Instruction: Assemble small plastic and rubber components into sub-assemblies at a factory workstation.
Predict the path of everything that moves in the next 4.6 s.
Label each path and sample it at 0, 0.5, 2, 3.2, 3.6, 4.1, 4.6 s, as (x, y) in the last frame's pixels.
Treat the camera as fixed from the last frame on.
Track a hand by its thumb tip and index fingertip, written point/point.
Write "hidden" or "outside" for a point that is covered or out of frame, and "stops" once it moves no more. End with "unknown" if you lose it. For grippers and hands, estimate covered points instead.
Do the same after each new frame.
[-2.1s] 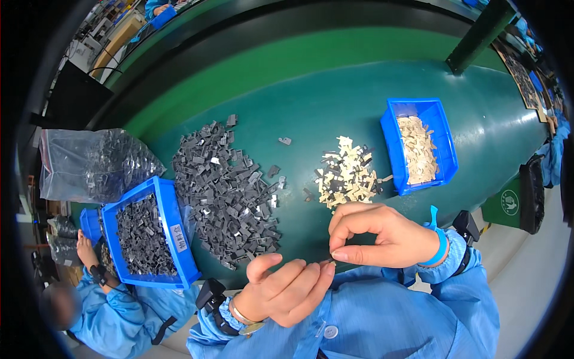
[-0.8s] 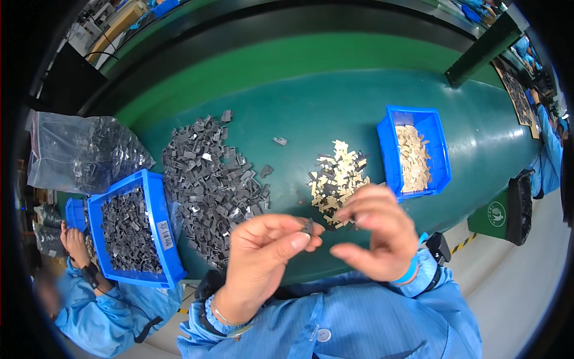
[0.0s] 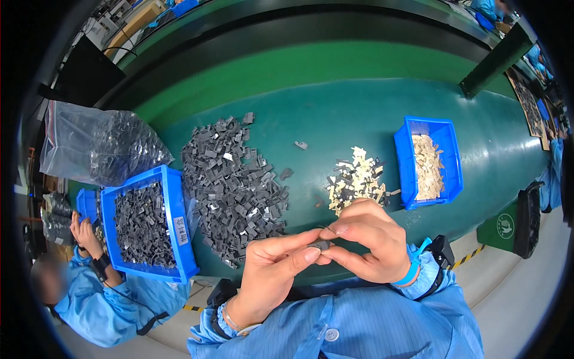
left hand: (312, 255)/(319, 231) (313, 250)/(312, 230) (312, 252)/(310, 236) (307, 250)/(315, 230) (302, 250)/(314, 239) (116, 241)/(106, 230) (250, 245)/(239, 219)
right hand: (326, 253)/(333, 224) (331, 238)/(330, 232) (319, 240)/(330, 233) (326, 233)/(322, 238) (317, 247)/(326, 240) (374, 218)/(371, 209) (349, 213)/(348, 207)

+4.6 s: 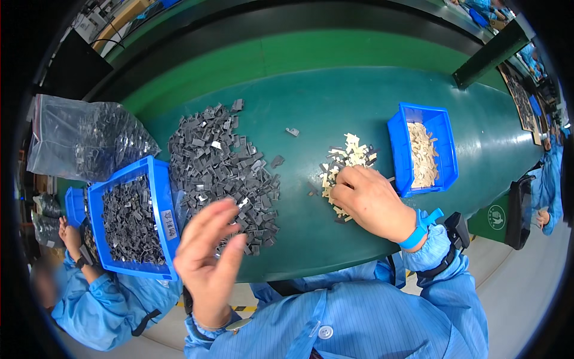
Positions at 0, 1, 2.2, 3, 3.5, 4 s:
black flexible adhesive strip: hidden hidden hidden (324, 244) (314, 233) (309, 222)
left hand: (239, 239)/(227, 210) (315, 232)/(318, 224) (308, 221)/(305, 201) (320, 245)/(326, 241) (311, 240)/(316, 231) (302, 233)/(309, 224)
right hand: (342, 202)/(340, 196) (320, 229)/(321, 223) (344, 199)/(343, 194) (328, 241)/(330, 232) (326, 238)/(323, 227) (324, 227)/(318, 224)

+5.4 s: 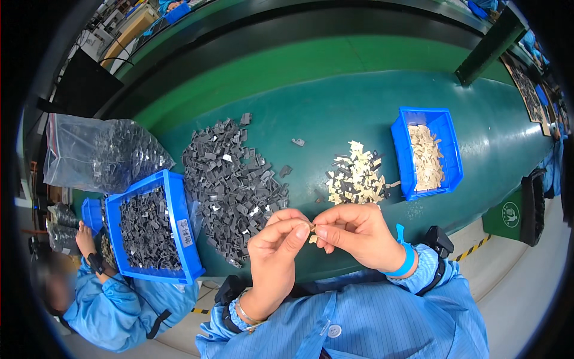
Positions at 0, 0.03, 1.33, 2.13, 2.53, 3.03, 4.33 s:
dark gray plastic housing: (285, 171) (285, 171) (285, 171) (305, 181) (316, 187) (320, 236) (317, 238)
black flexible adhesive strip: (312, 227) (313, 227) (330, 261) (350, 179) (347, 176) (329, 200) (323, 224)
left hand: (306, 231)/(308, 222) (305, 231)/(308, 223) (324, 270)/(331, 271) (285, 174)/(282, 166) (301, 194)/(306, 187) (320, 241)/(319, 218) (319, 247)/(315, 226)
right hand: (321, 230)/(314, 227) (323, 229)/(316, 226) (341, 258)/(342, 254) (358, 191)/(360, 188) (344, 205)/(350, 181) (329, 233)/(333, 201) (326, 236)/(332, 230)

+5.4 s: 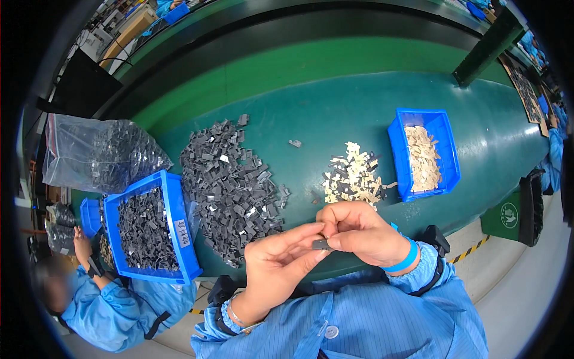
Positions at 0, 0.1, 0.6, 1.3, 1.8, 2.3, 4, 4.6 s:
dark gray plastic housing: (320, 244) (322, 247) (319, 236) (151, 239) hidden hidden hidden hidden
flexible adhesive strip with cream backing: hidden hidden hidden hidden hidden (311, 214) (309, 239) (312, 241)
left hand: (321, 254)/(321, 225) (322, 253)/(319, 222) (308, 242)/(317, 225) (155, 247)/(146, 235) (207, 235)/(193, 215) (300, 225)/(314, 217) (308, 246)/(313, 240) (309, 247)/(313, 242)
right hand: (329, 242)/(334, 241) (330, 245)/(334, 242) (328, 235)/(324, 232) (347, 205)/(348, 197) (326, 204)/(320, 194) (317, 214)/(313, 212) (319, 243)/(316, 233) (321, 242)/(317, 232)

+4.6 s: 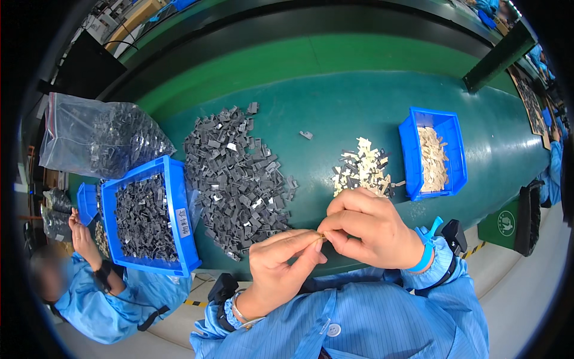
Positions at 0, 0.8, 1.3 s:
flexible adhesive strip with cream backing: (322, 236) (313, 222) (311, 224)
left hand: (318, 242)/(322, 237) (308, 232)/(316, 229) (303, 232)/(303, 223)

